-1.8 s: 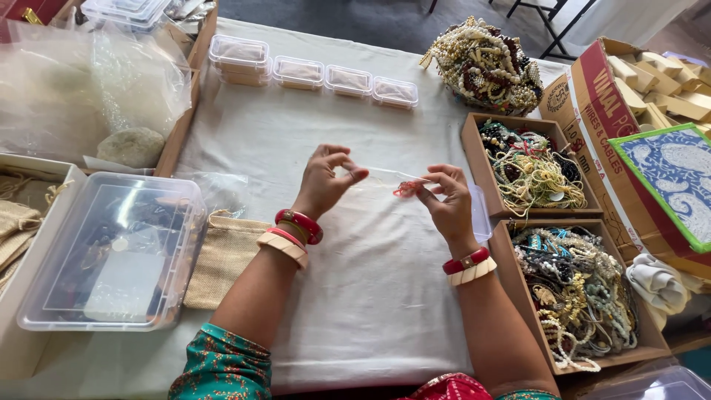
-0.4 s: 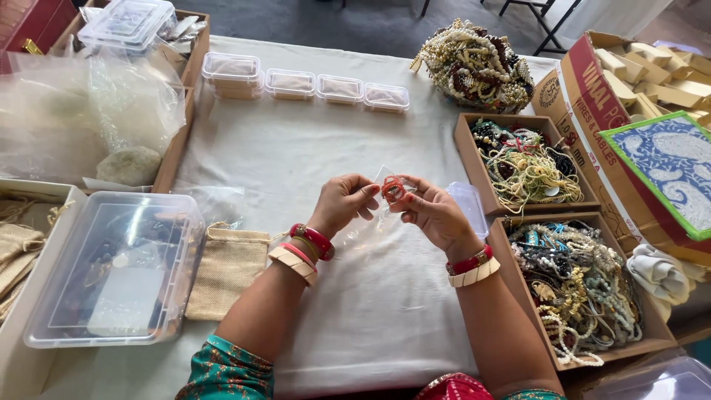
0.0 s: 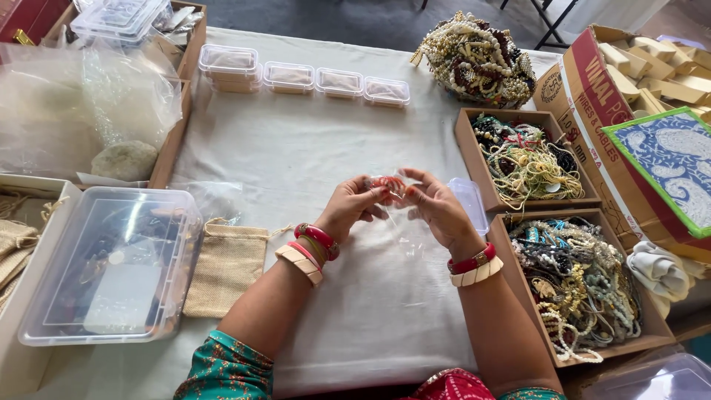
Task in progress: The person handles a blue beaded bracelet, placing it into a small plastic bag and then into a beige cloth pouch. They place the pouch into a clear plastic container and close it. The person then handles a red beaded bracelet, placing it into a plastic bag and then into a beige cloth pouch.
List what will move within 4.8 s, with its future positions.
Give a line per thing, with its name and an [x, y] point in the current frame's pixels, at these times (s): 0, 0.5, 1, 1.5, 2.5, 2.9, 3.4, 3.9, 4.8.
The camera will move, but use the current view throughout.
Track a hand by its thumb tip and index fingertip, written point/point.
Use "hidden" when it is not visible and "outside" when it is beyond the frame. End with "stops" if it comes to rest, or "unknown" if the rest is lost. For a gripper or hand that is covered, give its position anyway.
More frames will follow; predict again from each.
red beaded bracelet: [387, 186] [371, 199] [366, 187] [370, 189] [379, 194] [380, 199] [382, 196] [384, 197] [381, 205]
small clear plastic bag: [394, 211] [382, 210] [395, 170] [396, 188] [381, 213] [381, 210] stops
left hand: [384, 189]/[384, 194] [375, 181]/[374, 184] [353, 175]/[356, 177] [393, 193]/[385, 181] [370, 241]/[375, 231] [381, 242]/[381, 226] [379, 221]/[378, 212] [383, 236]/[379, 226] [373, 209]/[364, 196]
right hand: [409, 189]/[400, 177] [409, 203]/[401, 194] [423, 186]/[401, 163] [402, 191]/[397, 186] [397, 239]/[395, 236] [403, 232]/[402, 226] [400, 217]/[411, 207] [401, 234]/[395, 224] [396, 205]/[396, 191]

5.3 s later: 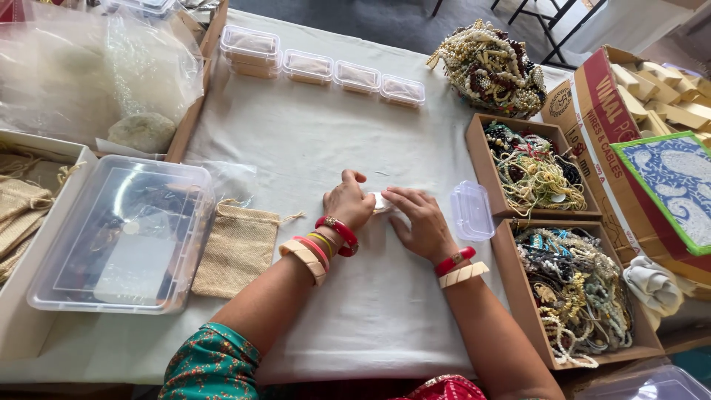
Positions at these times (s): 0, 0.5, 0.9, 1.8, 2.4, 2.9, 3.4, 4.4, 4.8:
red beaded bracelet: [387, 205] [387, 206] [393, 206] [371, 185] [383, 197] [381, 202] [386, 204] [391, 209] [384, 214]
small clear plastic bag: [380, 202] [388, 203] [392, 202] [368, 185] [380, 197] [380, 201] [385, 204] [390, 207] [383, 213]
beige cloth drawstring pouch: [237, 251] [237, 251] [237, 251] [237, 251] [237, 251] [237, 251] [237, 251] [248, 243] [301, 206]
left hand: [371, 193]/[358, 178] [378, 192]/[380, 190] [383, 198]/[377, 188] [365, 190]/[362, 184] [374, 191]/[368, 176] [370, 191]/[363, 180] [376, 208]/[385, 188] [250, 255]/[229, 220] [269, 220]/[275, 208]
right hand: [392, 217]/[384, 194] [404, 203]/[394, 191] [416, 190]/[400, 197] [389, 197]/[392, 187] [399, 196]/[391, 190] [402, 195]/[393, 191] [407, 196]/[393, 184] [407, 208]/[401, 200] [402, 214]/[398, 205]

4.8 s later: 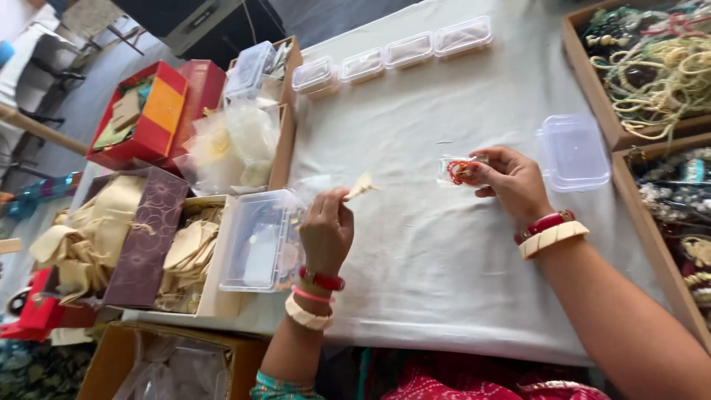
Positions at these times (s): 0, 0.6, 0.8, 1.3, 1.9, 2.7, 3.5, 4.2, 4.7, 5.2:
red beaded bracelet: [459, 171] [457, 181] [441, 202] [453, 204] hidden hidden hidden hidden hidden hidden
small clear plastic bag: [457, 171] [453, 180] [436, 203] [453, 204] [450, 208] hidden hidden hidden hidden hidden
beige cloth drawstring pouch: [355, 191] [382, 183] [387, 185] [397, 187] [387, 199] [419, 211] [404, 180] [402, 169] [400, 175] [411, 175]
left hand: [348, 208]/[349, 198] [405, 208]/[399, 203] [408, 203]/[410, 199] [429, 202]/[433, 189] [434, 199]/[432, 177] [410, 185]/[410, 182] [385, 183]/[414, 171] [397, 178]/[430, 170] [401, 175]/[434, 169] [414, 177]/[450, 176]
right hand: [477, 165]/[473, 157] [466, 171]/[464, 164] [454, 189]/[449, 184] [457, 194]/[460, 190] [453, 188]/[454, 187] [455, 194]/[452, 193] [456, 185]/[460, 183] [436, 204]/[438, 199] [425, 197]/[425, 203] [430, 203]/[429, 200]

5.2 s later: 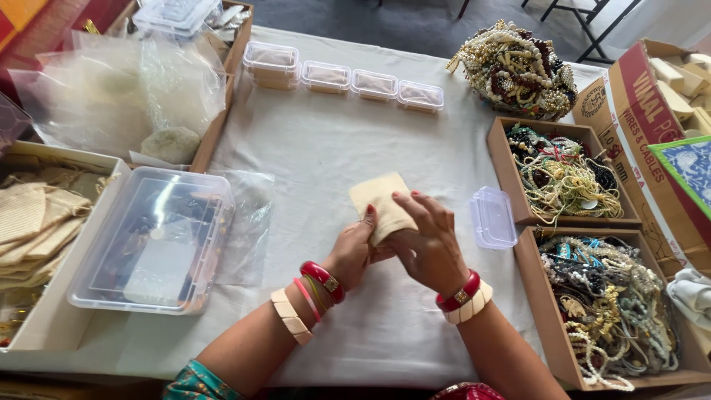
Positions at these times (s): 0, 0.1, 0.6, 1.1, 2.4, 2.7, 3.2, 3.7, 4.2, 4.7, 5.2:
beige cloth drawstring pouch: [383, 207] [379, 207] [386, 210] [372, 210] [386, 238] [402, 230] [389, 226] [380, 204] [399, 226] [406, 210] [403, 207]
left hand: [368, 205]/[397, 214] [373, 209]/[397, 223] [388, 216]/[399, 235] [392, 216]/[395, 249] [378, 211]/[388, 205] [371, 213]/[387, 205] [373, 211]/[381, 203] [330, 183]/[334, 184] [394, 261]/[399, 224] [395, 227]/[391, 237] [386, 223]/[375, 220]
right hand: [388, 239]/[389, 236] [393, 238]/[393, 239] [402, 227]/[402, 226] [401, 229]/[406, 231] [416, 246]/[416, 226] [447, 230]/[455, 216] [439, 225]/[428, 220] [464, 200]/[459, 203] [459, 221]/[443, 223] [419, 223]/[415, 225] [416, 231]/[428, 201]

